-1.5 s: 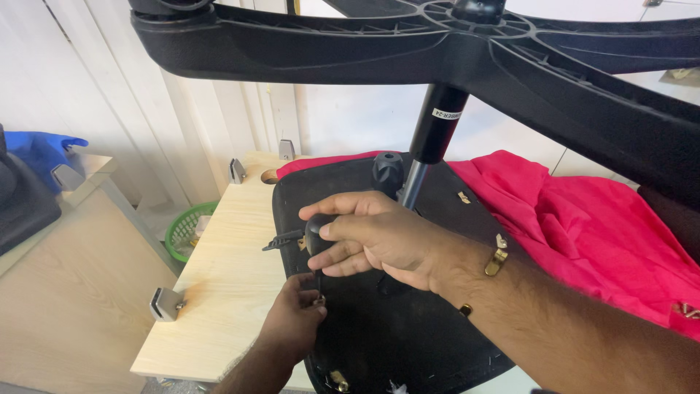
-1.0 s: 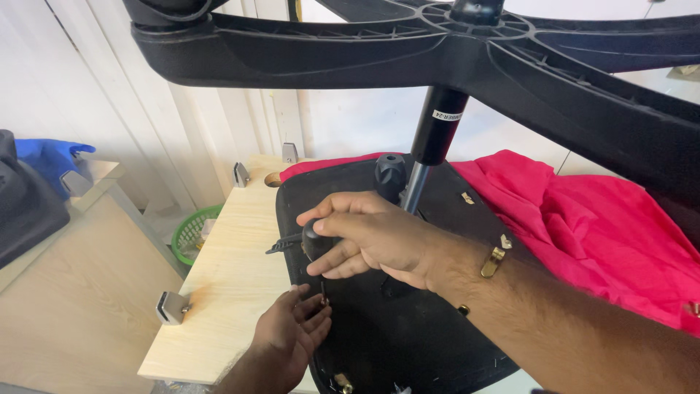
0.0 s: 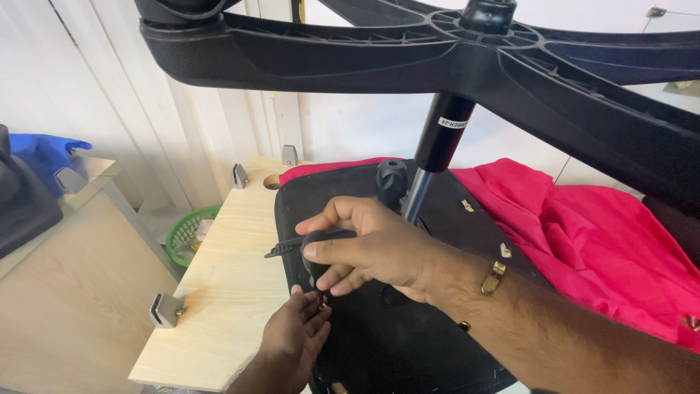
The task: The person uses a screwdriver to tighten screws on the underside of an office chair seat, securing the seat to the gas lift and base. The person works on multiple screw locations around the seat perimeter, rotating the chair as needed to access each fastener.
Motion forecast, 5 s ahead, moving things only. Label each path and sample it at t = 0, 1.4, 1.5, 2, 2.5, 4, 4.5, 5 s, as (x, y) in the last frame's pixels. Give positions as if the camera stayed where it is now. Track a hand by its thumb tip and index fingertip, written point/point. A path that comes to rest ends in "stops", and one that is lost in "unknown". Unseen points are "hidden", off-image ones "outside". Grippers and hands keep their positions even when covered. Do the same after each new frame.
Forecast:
black-handled screwdriver: (316, 264) (327, 265) (326, 265) (325, 264) (332, 256) (325, 266) stops
left hand: (294, 287)/(318, 297) (310, 295)/(321, 293) (310, 295)/(320, 294) (309, 294)/(320, 292) (295, 300)/(314, 301) (284, 299)/(310, 300) stops
right hand: (310, 247)/(310, 238) (322, 242)/(320, 227) (316, 245)/(310, 247) (321, 237)/(310, 225) (337, 215)/(322, 216) (325, 237)/(305, 240) (312, 238)/(309, 218) (326, 231)/(323, 237)

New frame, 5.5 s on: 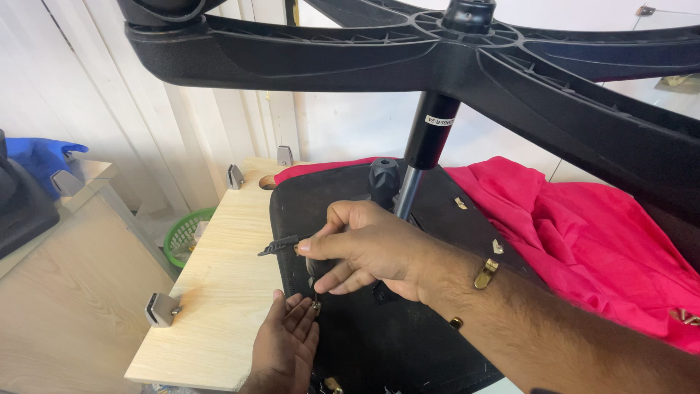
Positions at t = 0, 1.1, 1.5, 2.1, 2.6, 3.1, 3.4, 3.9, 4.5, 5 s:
left hand: (273, 296)/(299, 300) (291, 285)/(307, 293) (291, 283)/(303, 295) (298, 283)/(305, 297) (293, 282)/(299, 295) (295, 286)/(294, 298) (307, 294)/(297, 292) (329, 318)/(295, 264) (319, 301)/(312, 296) (322, 298)/(320, 292)
right hand: (301, 241)/(320, 247) (303, 240)/(320, 240) (311, 240)/(311, 241) (302, 233)/(325, 232) (309, 241)/(316, 235) (300, 256)/(294, 241) (302, 237)/(293, 238) (299, 255)/(326, 244) (323, 250)/(297, 244) (300, 261)/(305, 239)

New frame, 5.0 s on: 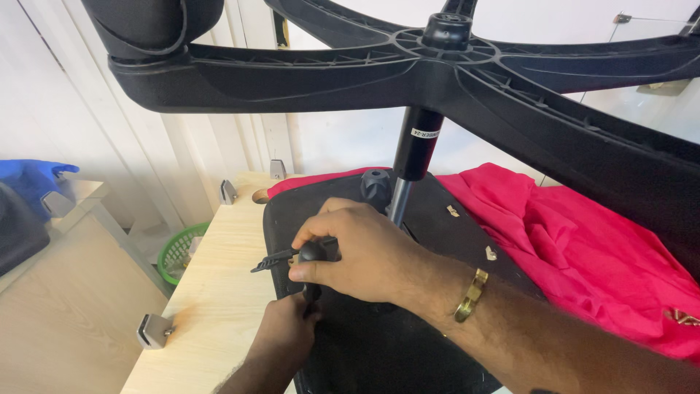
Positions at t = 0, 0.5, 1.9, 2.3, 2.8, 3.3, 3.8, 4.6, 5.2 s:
black-handled screwdriver: (312, 279) (306, 281) (305, 279) (309, 289) (295, 293) (297, 300) (302, 296) (299, 290) (304, 289)
left hand: (317, 312)/(315, 306) (315, 318)/(317, 315) (317, 328)/(307, 308) (329, 299)/(320, 310) (318, 306)/(314, 308) (317, 315)/(317, 309) (322, 312)/(317, 311) (316, 313)/(318, 317) (313, 314)/(312, 317)
right hand: (292, 277)/(297, 255) (296, 278)/(293, 255) (298, 249)/(301, 251) (285, 264)/(326, 266) (292, 282)/(287, 259) (289, 293)/(280, 281) (303, 285)/(286, 270) (302, 278)/(284, 266) (299, 290)/(281, 264)

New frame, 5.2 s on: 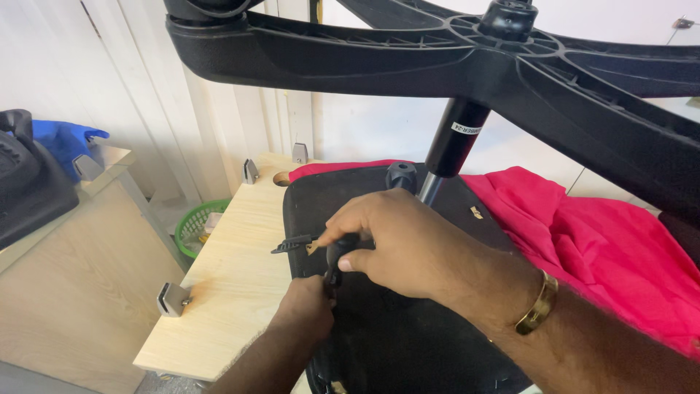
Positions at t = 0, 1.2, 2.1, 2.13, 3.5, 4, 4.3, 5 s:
black-handled screwdriver: (334, 271) (330, 269) (332, 269) (333, 266) (346, 252) (344, 256) (343, 262) (357, 262)
left hand: (329, 298)/(328, 301) (333, 301)/(330, 297) (327, 296)/(329, 295) (326, 297)/(329, 296) (323, 299)/(335, 294) (322, 295)/(329, 299) (331, 303)/(331, 295) (328, 299)/(342, 291)
right hand: (328, 271)/(312, 245) (330, 254)/(318, 244) (339, 262)/(323, 251) (341, 261)/(324, 254) (362, 225)/(333, 219) (358, 236)/(341, 229) (337, 237)/(356, 233) (361, 236)/(391, 241)

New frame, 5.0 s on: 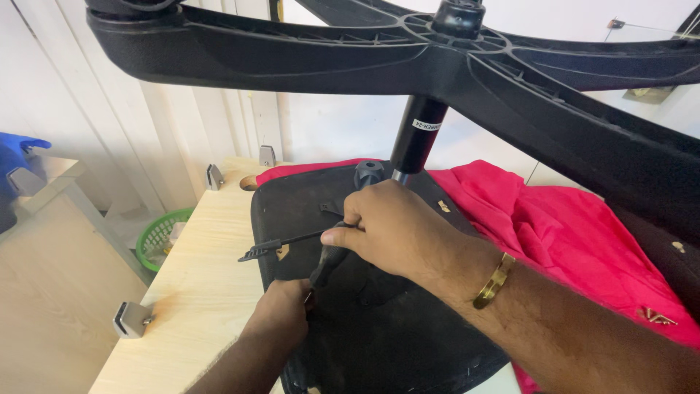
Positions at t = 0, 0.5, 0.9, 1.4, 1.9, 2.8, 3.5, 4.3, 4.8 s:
black-handled screwdriver: (326, 266) (322, 263) (311, 269) (309, 268) (292, 277) (270, 282) (295, 262) (280, 253) (270, 257)
left hand: (301, 305)/(316, 296) (303, 301)/(308, 296) (303, 306)/(308, 299) (304, 307)/(305, 300) (310, 311)/(304, 300) (301, 306)/(297, 313) (308, 299)/(301, 306) stops
right hand: (329, 239)/(359, 242) (309, 265)/(297, 237) (305, 273)/(303, 242) (316, 261)/(307, 244) (277, 277)/(268, 251) (268, 310)/(297, 277) (277, 247)/(306, 239) (265, 268)/(296, 253) (258, 270)/(289, 251)

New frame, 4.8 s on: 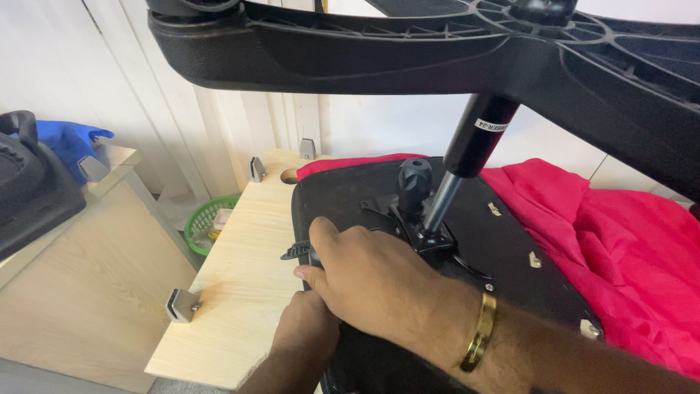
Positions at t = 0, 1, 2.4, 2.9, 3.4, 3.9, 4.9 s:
black-handled screwdriver: (313, 263) (357, 285) (663, 323) (617, 341) (651, 366) (637, 362) (593, 354)
left hand: (336, 304)/(334, 310) (354, 352)/(335, 307) (359, 380)/(356, 326) (362, 382)/(354, 328) (357, 374)/(351, 331) (371, 391)/(351, 322) (374, 354)/(357, 365)
right hand: (301, 276)/(332, 258) (348, 250)/(376, 266) (613, 335)/(610, 329) (597, 375)/(601, 370) (612, 377)/(609, 378) (600, 369)/(596, 366) (594, 391)/(600, 373)

